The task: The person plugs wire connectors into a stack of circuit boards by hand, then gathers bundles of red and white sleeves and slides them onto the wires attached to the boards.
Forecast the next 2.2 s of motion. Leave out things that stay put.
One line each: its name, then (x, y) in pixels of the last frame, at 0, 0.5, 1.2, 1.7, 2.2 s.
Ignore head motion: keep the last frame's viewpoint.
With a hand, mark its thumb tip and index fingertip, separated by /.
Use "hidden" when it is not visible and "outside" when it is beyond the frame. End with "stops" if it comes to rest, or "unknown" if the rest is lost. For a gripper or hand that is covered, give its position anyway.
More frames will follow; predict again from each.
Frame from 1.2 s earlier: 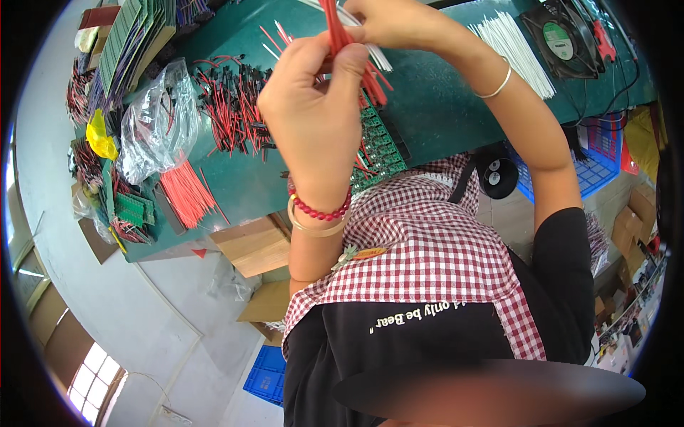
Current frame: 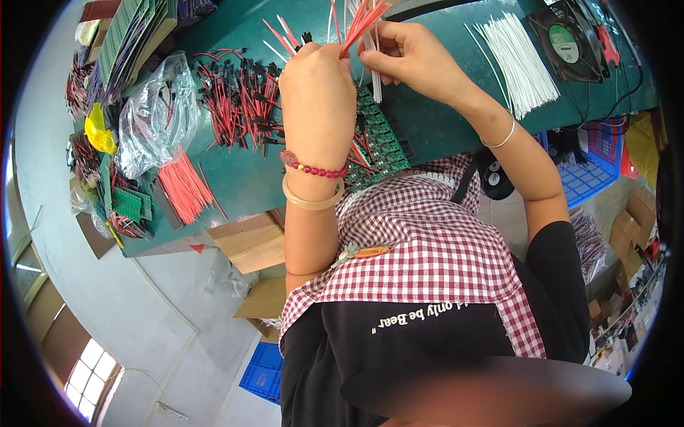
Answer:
bundle of red sleeves: (360, 27) (361, 27) (299, 27) (385, 30) (376, 40)
small bundle of white sleeves: (371, 45) (372, 47) (351, 52) (388, 42) (383, 53)
left hand: (346, 60)/(337, 54) (349, 62)/(341, 57) (315, 44)/(315, 33) (355, 66)/(356, 59) (353, 68)/(347, 65)
right hand: (363, 58)/(360, 53) (363, 59)/(369, 56) (354, 71)/(358, 67) (381, 54)/(386, 53) (374, 65)/(382, 63)

